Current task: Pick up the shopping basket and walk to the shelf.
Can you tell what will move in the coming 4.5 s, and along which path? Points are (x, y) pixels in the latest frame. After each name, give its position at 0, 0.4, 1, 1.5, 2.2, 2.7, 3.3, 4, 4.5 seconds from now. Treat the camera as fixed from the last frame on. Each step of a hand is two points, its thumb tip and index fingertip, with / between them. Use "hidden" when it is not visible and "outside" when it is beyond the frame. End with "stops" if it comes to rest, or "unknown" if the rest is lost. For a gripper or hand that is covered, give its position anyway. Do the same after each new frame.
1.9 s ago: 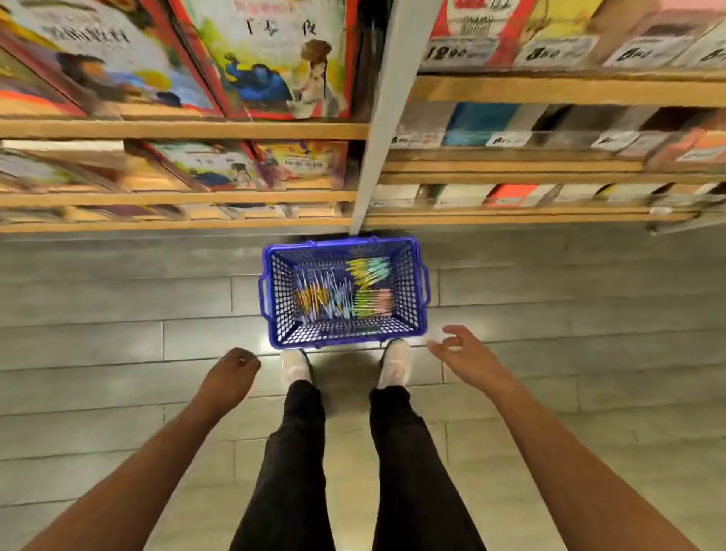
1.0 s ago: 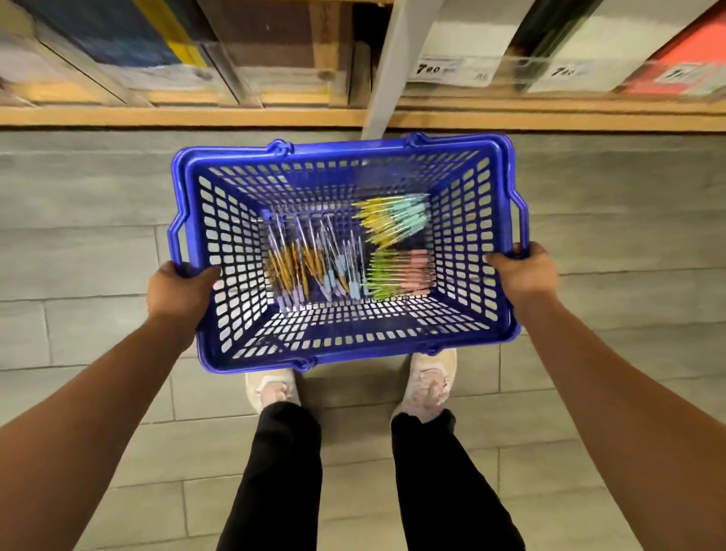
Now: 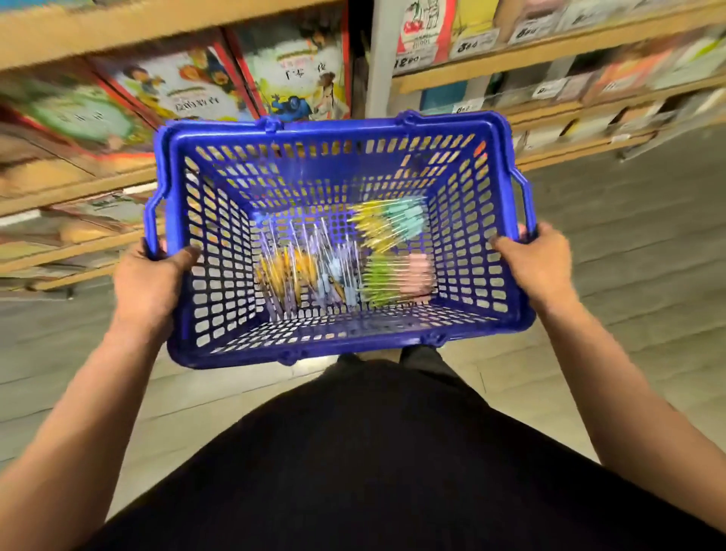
blue shopping basket: (344, 242) (434, 244) outside outside outside outside outside outside outside
left hand: (199, 245)/(189, 246) (294, 204)/(287, 198) (705, 172)/(691, 158) outside outside outside outside outside outside
right hand: (496, 239)/(512, 234) (606, 274)/(619, 278) outside outside outside outside outside outside outside

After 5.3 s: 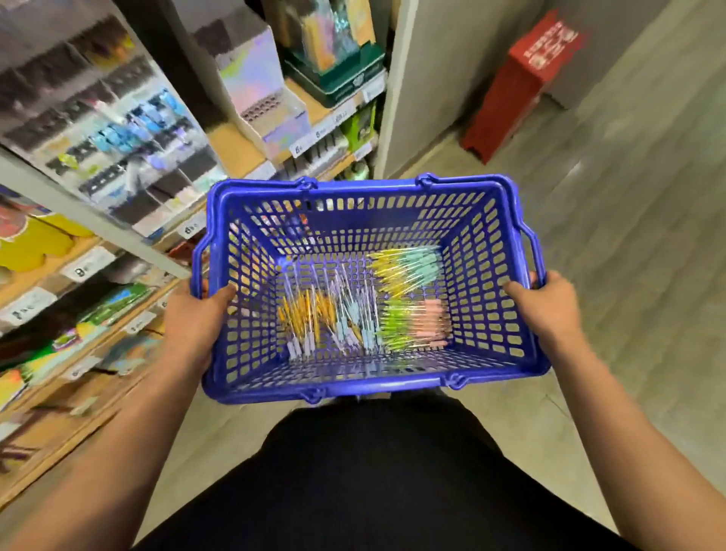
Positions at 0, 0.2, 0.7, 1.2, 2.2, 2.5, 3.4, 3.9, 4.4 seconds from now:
blue shopping basket: (369, 290) (350, 276) (334, 295) (301, 289) (301, 292) (307, 294) (310, 288) (306, 281) (306, 281)
left hand: (236, 286)/(223, 280) (220, 314)/(205, 315) (226, 387)/(218, 399) (214, 352)/(207, 361) (255, 331)/(254, 340) (262, 331)/(261, 339) (266, 319)/(264, 328) (263, 313)/(261, 323) (261, 317)/(253, 326)
right hand: (505, 282)/(521, 282) (474, 233)/(484, 229) (421, 215)/(431, 207) (378, 222)/(387, 213) (344, 254)/(345, 246) (347, 258)/(350, 252) (350, 256)/(352, 251) (345, 249)/(348, 245) (347, 245)/(354, 239)

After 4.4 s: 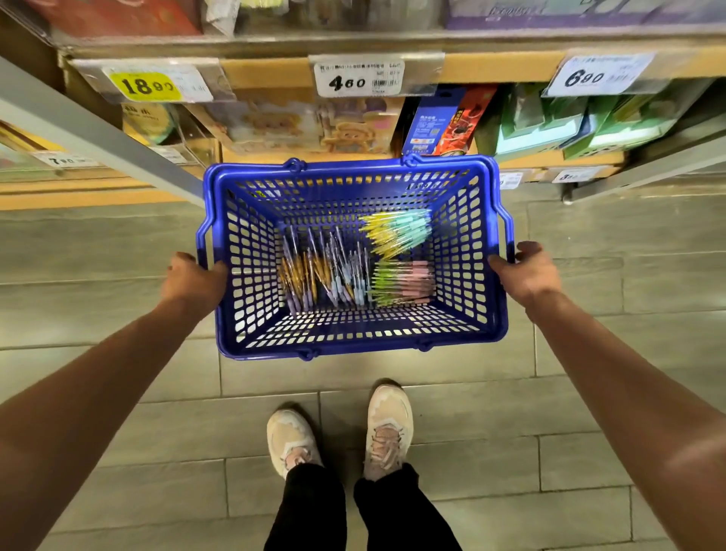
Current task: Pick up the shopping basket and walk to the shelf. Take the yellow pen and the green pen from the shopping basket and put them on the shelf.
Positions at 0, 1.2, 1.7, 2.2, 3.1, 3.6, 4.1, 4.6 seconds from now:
bunch of yellow and mint pens: (397, 231) (397, 231) (397, 231) (397, 231) (356, 241) (336, 219) (323, 236) (324, 242)
left hand: (222, 265)/(199, 267) (376, 267)/(378, 273) (366, 246)/(368, 251) (363, 256)/(366, 255) (371, 259)/(363, 261) (336, 216)/(344, 217) (336, 225)/(336, 232) (336, 233)/(338, 239)
right hand: (491, 258)/(510, 252) (409, 246)/(409, 251) unknown

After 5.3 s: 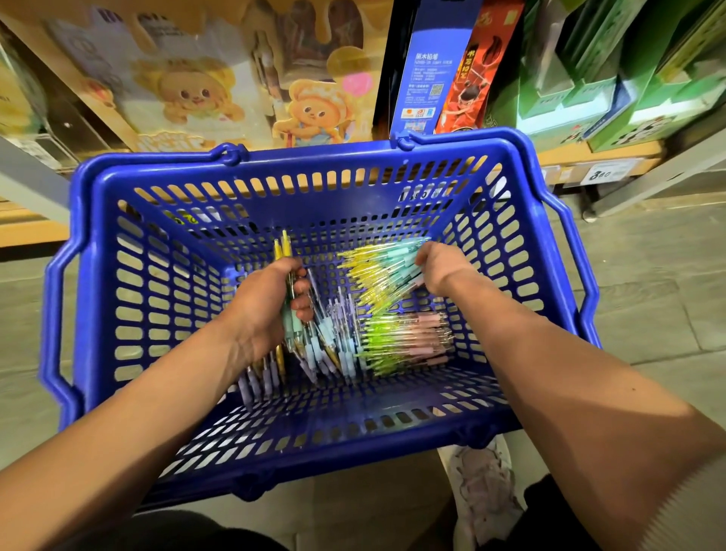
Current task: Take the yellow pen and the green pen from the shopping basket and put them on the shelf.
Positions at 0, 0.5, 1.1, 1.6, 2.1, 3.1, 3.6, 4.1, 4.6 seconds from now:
left hand: (302, 267)/(301, 273) (303, 267)/(305, 273) (311, 265)/(319, 273) (306, 268)/(315, 274) (307, 270)/(317, 276) (314, 253)/(331, 272) (303, 268)/(302, 275) (299, 268)/(295, 274) (298, 258)/(308, 263)
right hand: (434, 273)/(420, 262) (435, 284)/(422, 282) (416, 307)/(408, 303) (411, 288)/(383, 274) (407, 283)/(397, 279) (299, 292)/(294, 284) (392, 273)/(373, 258) (409, 270)/(385, 259) (407, 266)/(380, 254)

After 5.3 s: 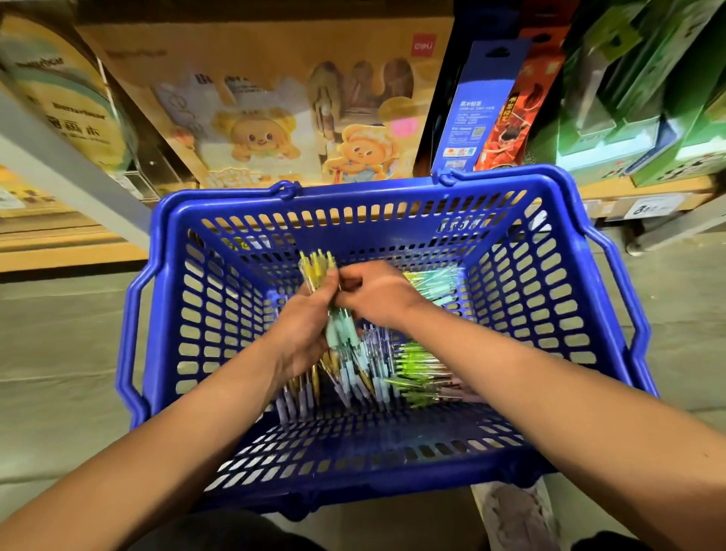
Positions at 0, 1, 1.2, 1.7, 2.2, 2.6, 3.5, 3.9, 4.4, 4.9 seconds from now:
bunch of yellow and mint pens: (330, 302) (320, 305) (319, 302) (319, 301) (334, 306) (331, 305) (325, 303) (324, 302) (326, 308) (276, 328)
yellow and mint pen: hidden hidden hidden hidden hidden hidden hidden hidden (354, 292) (333, 292)
left hand: (338, 273)/(348, 281) (344, 285)/(332, 289) (343, 289)/(330, 291) (338, 279)/(325, 284) (353, 281)/(362, 297) (363, 296)/(337, 295) (352, 294)/(353, 303) (348, 290)/(353, 302) (348, 300)/(350, 313) (305, 310)/(312, 320)
right hand: (328, 293)/(329, 294) (431, 314)/(402, 298) (424, 308)/(403, 300) (357, 274)/(365, 281) (337, 290)/(339, 294) (388, 275)/(389, 285) (433, 299)/(419, 296) (360, 280)/(367, 292) (347, 288)/(344, 282) (327, 291)/(311, 286)

